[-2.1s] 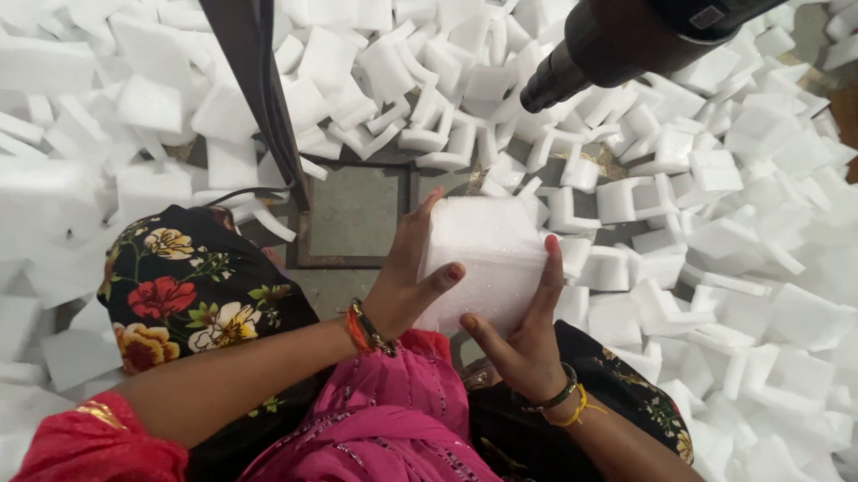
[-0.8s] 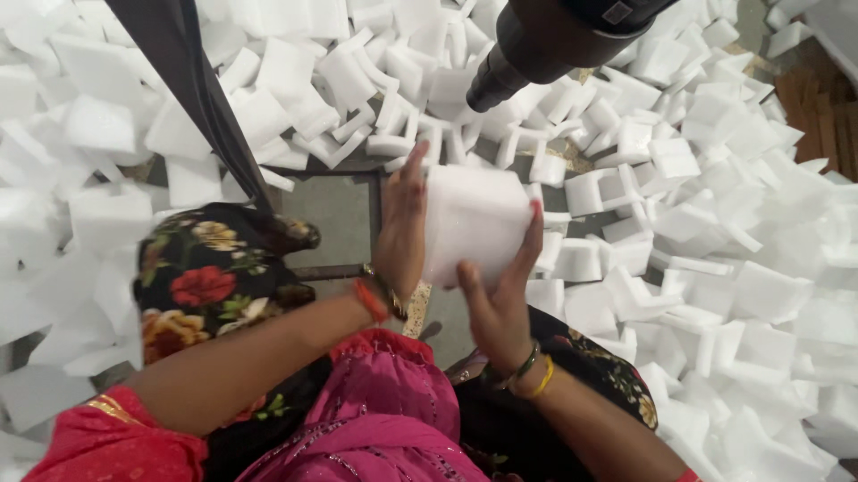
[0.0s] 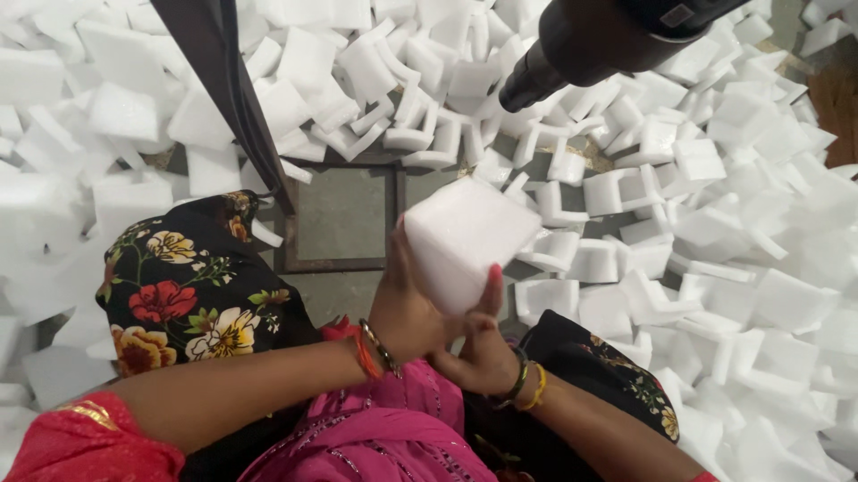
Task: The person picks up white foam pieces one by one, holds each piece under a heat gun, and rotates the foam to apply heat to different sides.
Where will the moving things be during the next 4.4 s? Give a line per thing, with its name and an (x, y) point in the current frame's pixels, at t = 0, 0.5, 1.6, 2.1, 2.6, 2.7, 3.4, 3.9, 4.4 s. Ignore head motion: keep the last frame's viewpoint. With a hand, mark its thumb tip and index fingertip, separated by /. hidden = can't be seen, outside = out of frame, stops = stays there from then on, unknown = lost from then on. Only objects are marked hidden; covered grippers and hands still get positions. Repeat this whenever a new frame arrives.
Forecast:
white foam corner piece: (466, 244) (443, 239) (492, 268) hidden hidden hidden hidden hidden hidden
white L-shaped foam piece: hidden hidden hidden hidden hidden hidden (423, 245) (441, 362) (485, 268)
flat white foam square: hidden hidden hidden hidden hidden hidden hidden (130, 360) (73, 177)
left hand: (492, 320)/(419, 212) (409, 239)/(426, 234) (452, 278)/(457, 226) outside outside outside/(303, 448) (126, 340)/(86, 318) (144, 373)/(93, 351) (299, 279)/(277, 222)
right hand: (432, 351)/(439, 292) (588, 254)/(557, 233) (532, 273)/(526, 247) (740, 256)/(740, 260) (460, 255)/(453, 246) (390, 268)/(387, 260) (426, 268)/(419, 253) (448, 347)/(453, 311) (493, 294)/(532, 226)

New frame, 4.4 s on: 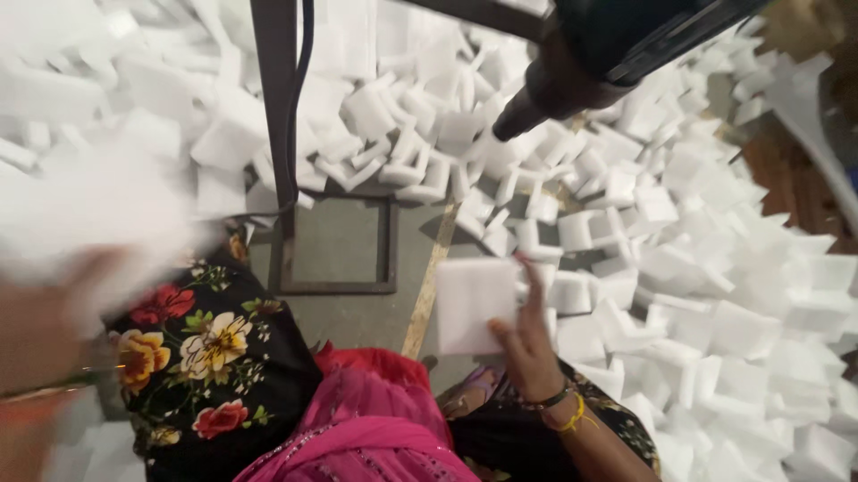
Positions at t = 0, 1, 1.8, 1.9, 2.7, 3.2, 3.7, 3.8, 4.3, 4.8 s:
white L-shaped foam piece: (477, 305) (496, 287) (486, 254) (489, 235) (522, 250) (517, 286) (502, 295) (498, 295) (484, 264) (519, 176)
flat white foam square: (107, 221) (444, 272) (442, 244) (448, 225) (475, 243) (472, 286) (449, 288) (446, 287) (438, 261) (481, 147)
left hand: (305, 317)/(286, 264) (452, 257)/(453, 224) (426, 209)/(469, 227) (429, 187)/(473, 203) (479, 240)/(476, 185) (510, 357)/(477, 228) (488, 305)/(452, 229) (479, 296)/(448, 232) (418, 213)/(469, 231) (460, 108)/(497, 125)
right hand: (486, 329)/(517, 267) (464, 323)/(553, 257) (489, 276)/(519, 232) (499, 250)/(516, 210) (504, 292)/(564, 237) (509, 325)/(553, 264) (488, 347)/(560, 276) (483, 348)/(552, 279) (475, 281)/(526, 232) (521, 171)/(553, 133)

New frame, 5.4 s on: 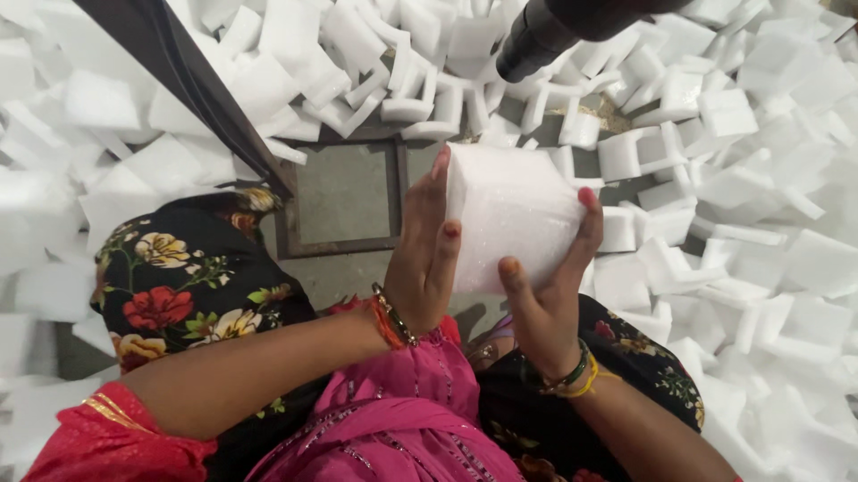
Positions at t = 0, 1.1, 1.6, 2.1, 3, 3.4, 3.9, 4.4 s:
white L-shaped foam piece: (517, 218) (514, 228) (506, 256) (516, 226) (476, 232) (596, 168) hidden hidden
flat white foam square: (453, 214) (453, 212) (440, 289) (461, 241) (436, 244) (555, 171) hidden hidden
left hand: (451, 231)/(439, 163) (483, 234)/(460, 161) (454, 212)/(504, 266) (463, 229)/(469, 184) (444, 226)/(447, 220) (478, 280)/(472, 283) (339, 220)/(331, 213) (264, 116)/(261, 89)
right hand: (504, 260)/(588, 195) (552, 247)/(580, 183) (551, 247)/(545, 232) (548, 238)/(536, 211) (506, 243)/(501, 230) (622, 193)/(618, 186) (633, 177)/(638, 161) (575, 157)/(564, 150)

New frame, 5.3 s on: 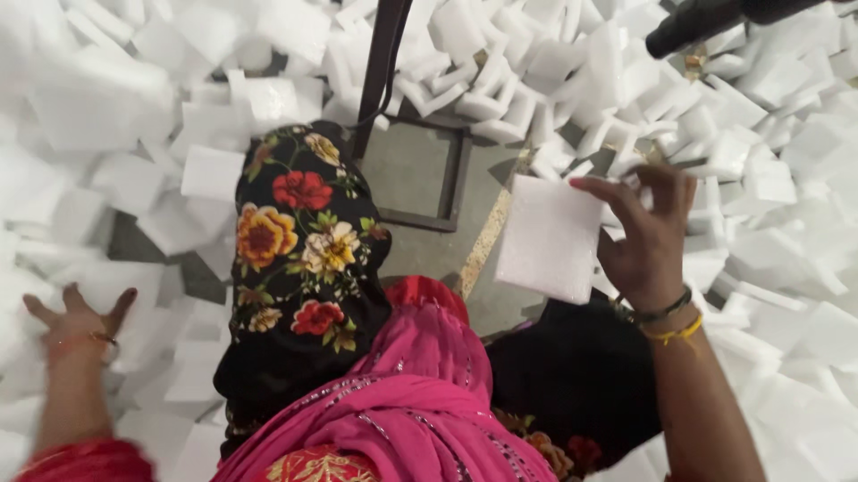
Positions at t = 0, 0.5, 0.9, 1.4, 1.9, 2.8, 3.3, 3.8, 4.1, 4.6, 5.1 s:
white L-shaped foam piece: (550, 237) (591, 216) (716, 264) (604, 259) (588, 246) (611, 154) (635, 142) (592, 228) (591, 226) (575, 224) (571, 233)
flat white foam square: (118, 295) (315, 259) (514, 222) (501, 246) (505, 235) (562, 136) (587, 112) (524, 200) (526, 212) (504, 214) (503, 226)
left hand: (131, 284)/(72, 281) (173, 263)/(145, 246) (482, 247)/(477, 225) (523, 219)/(523, 198) (522, 216)/(514, 177) (535, 88)/(584, 87) (555, 68)/(605, 57) (534, 237)/(541, 165) (549, 263)/(541, 158) (546, 259)/(527, 147) (537, 254)/(524, 169)
right hand: (605, 219)/(583, 169) (597, 292)/(597, 245) (628, 315)/(754, 293) (537, 307)/(656, 234) (533, 302)/(635, 231) (624, 181)/(643, 133) (662, 159)/(672, 108) (544, 283)/(637, 224) (556, 278)/(632, 212) (541, 287)/(636, 210) (548, 279)/(627, 225)

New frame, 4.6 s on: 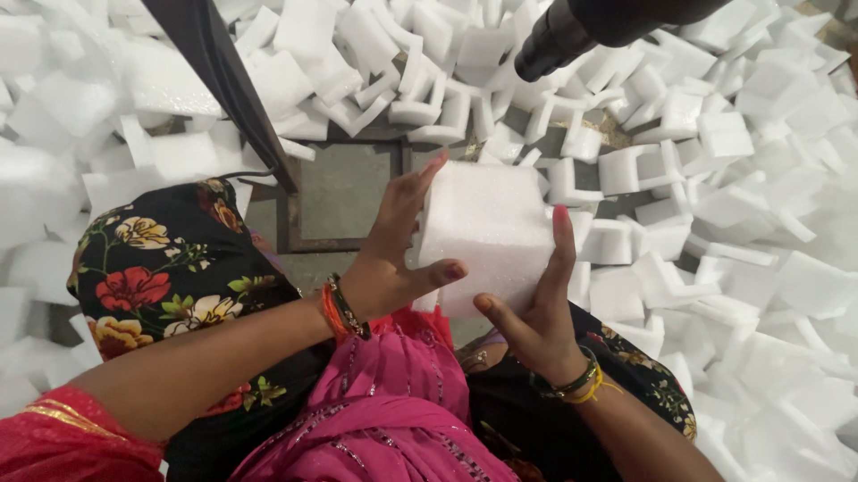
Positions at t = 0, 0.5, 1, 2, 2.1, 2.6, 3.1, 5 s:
white L-shaped foam piece: (491, 237) (491, 245) (525, 192) (506, 255) (497, 264) (500, 260) (490, 249) hidden
flat white foam square: (429, 230) (433, 241) (474, 185) (449, 250) (442, 258) (446, 250) (432, 244) hidden
left hand: (469, 276)/(439, 160) (460, 271)/(444, 181) (438, 143)/(479, 130) (471, 269)/(458, 194) (462, 275)/(453, 201) (465, 277)/(459, 194) (479, 312)/(479, 258) (112, 78)/(91, 23)
right hand: (477, 300)/(562, 210) (485, 290)/(558, 226) (505, 217)/(586, 174) (496, 295)/(568, 236) (463, 320)/(559, 248) (477, 316)/(563, 241) (514, 306)/(526, 282) (545, 281)/(537, 272)

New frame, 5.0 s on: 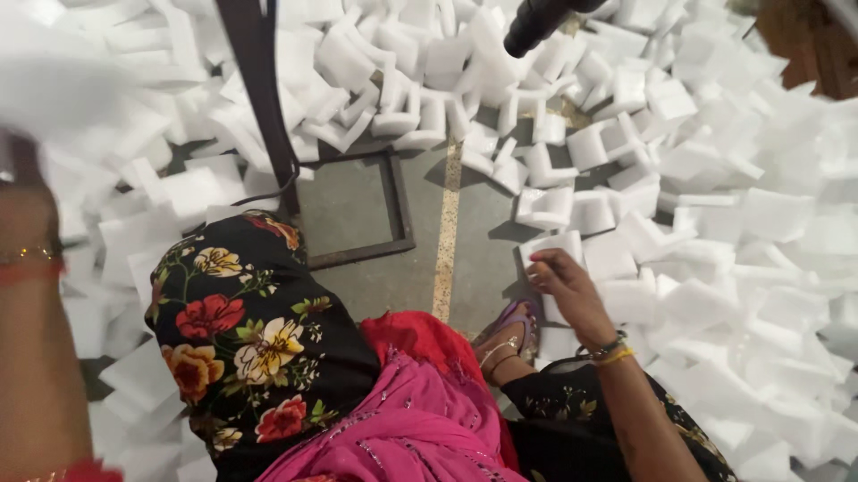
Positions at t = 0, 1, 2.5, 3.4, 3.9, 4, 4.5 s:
white L-shaped foam piece: (56, 91) (555, 219) (547, 310) (512, 294) (501, 285) stops
left hand: (90, 136)/(64, 86) (378, 331)/(375, 331) (456, 286)/(451, 269) (296, 167)/(261, 136) (263, 148)/(259, 157) (266, 148)/(262, 158) (254, 157)/(251, 170)
right hand: (536, 264)/(527, 257) (599, 217)/(590, 198) (599, 327)/(577, 298) (545, 281)/(523, 268) (540, 285)/(526, 268) (534, 285)/(523, 269) (542, 287)/(530, 272)

